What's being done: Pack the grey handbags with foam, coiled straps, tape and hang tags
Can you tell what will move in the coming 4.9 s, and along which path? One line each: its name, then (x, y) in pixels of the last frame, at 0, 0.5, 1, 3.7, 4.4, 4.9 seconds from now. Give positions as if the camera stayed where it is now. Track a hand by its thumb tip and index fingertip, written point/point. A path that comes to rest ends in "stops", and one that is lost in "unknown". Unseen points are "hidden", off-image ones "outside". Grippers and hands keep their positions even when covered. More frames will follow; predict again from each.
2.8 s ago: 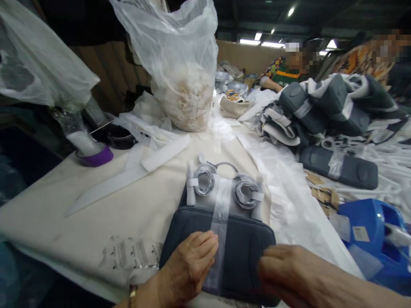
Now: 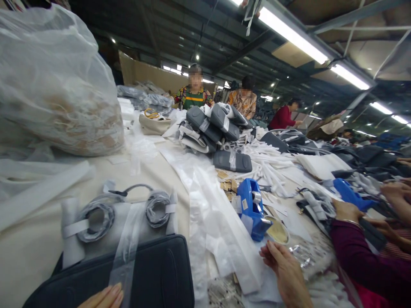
grey handbag with coiled straps: (119, 261) (119, 261) (119, 261) hidden (132, 265) (125, 262)
translucent white wrapping strip: hidden hidden (120, 271) (119, 249) stops
right hand: (268, 242)/(265, 248) (268, 256)/(271, 262) (132, 296)/(135, 305) (63, 207)/(75, 200) (101, 180)/(114, 174) (162, 185)/(165, 190)

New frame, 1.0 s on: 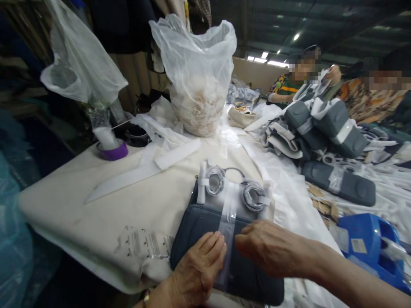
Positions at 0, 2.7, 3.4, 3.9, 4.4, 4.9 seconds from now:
grey handbag with coiled straps: (227, 233) hidden (227, 226) (229, 222) (227, 224) (224, 223)
translucent white wrapping strip: (227, 227) (236, 213) stops
right hand: (247, 252)/(249, 260) (195, 165)/(198, 163) (227, 156)/(230, 154) (259, 176)/(259, 182) (256, 175)/(257, 181) (252, 176)/(252, 181)

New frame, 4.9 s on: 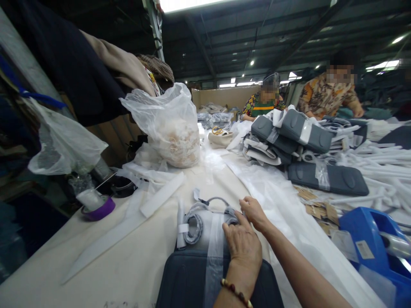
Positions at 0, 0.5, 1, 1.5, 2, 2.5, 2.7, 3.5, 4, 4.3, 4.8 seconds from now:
grey handbag with coiled straps: (215, 265) (214, 252) stops
brown hang tag with string: hidden hidden hidden (334, 213) (346, 212) (351, 227) (347, 243) (309, 272) (296, 273) (310, 282) (302, 286)
left hand: (243, 229)/(238, 214) (251, 234)/(243, 218) (250, 236)/(247, 218) (250, 237)/(247, 218) (249, 237)/(246, 220) (256, 237)/(250, 222) (273, 233)/(276, 222) (288, 245)/(297, 240) (294, 249)/(301, 246) (308, 257)/(313, 250) (321, 234)/(316, 237)
right hand: (237, 199)/(238, 204) (295, 210)/(292, 206) (315, 207)/(321, 207) (320, 195)/(323, 197) (354, 174)/(355, 182) (365, 181)/(378, 189) (367, 196)/(372, 200) (318, 215)/(318, 218) (321, 222)/(323, 225) (321, 222)/(323, 226) (322, 227)/(322, 230)

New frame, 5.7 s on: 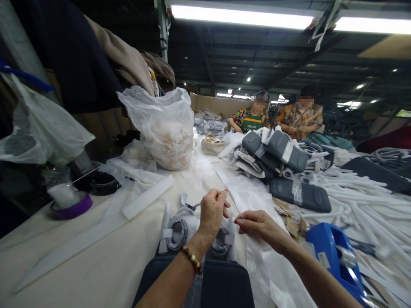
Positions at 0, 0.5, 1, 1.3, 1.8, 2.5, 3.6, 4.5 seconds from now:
brown hang tag with string: (243, 231) (240, 222) (222, 199) (223, 200) (225, 200) (228, 200) (214, 197) (209, 202)
left hand: (227, 191)/(226, 201) (228, 185)/(225, 192) (212, 210)/(211, 210) (205, 209)/(211, 205) (207, 210)/(212, 211) (209, 196)/(210, 205) (212, 203)/(209, 196) (208, 205)/(211, 198)
right hand: (236, 222)/(236, 228) (229, 194)/(231, 201) (215, 199)/(218, 201) (207, 208)/(211, 210) (213, 209)/(214, 208) (221, 198)/(217, 194) (213, 197)/(213, 203) (208, 202)/(213, 209)

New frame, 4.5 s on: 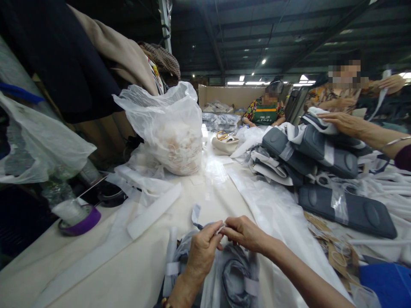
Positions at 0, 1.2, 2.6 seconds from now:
grey handbag with coiled straps: (211, 291) (202, 274) outside
brown hang tag with string: (223, 229) (246, 209) hidden
left hand: (221, 234)/(225, 223) (240, 260)/(228, 252) outside
right hand: (222, 230)/(228, 238) (238, 219)/(241, 227) outside

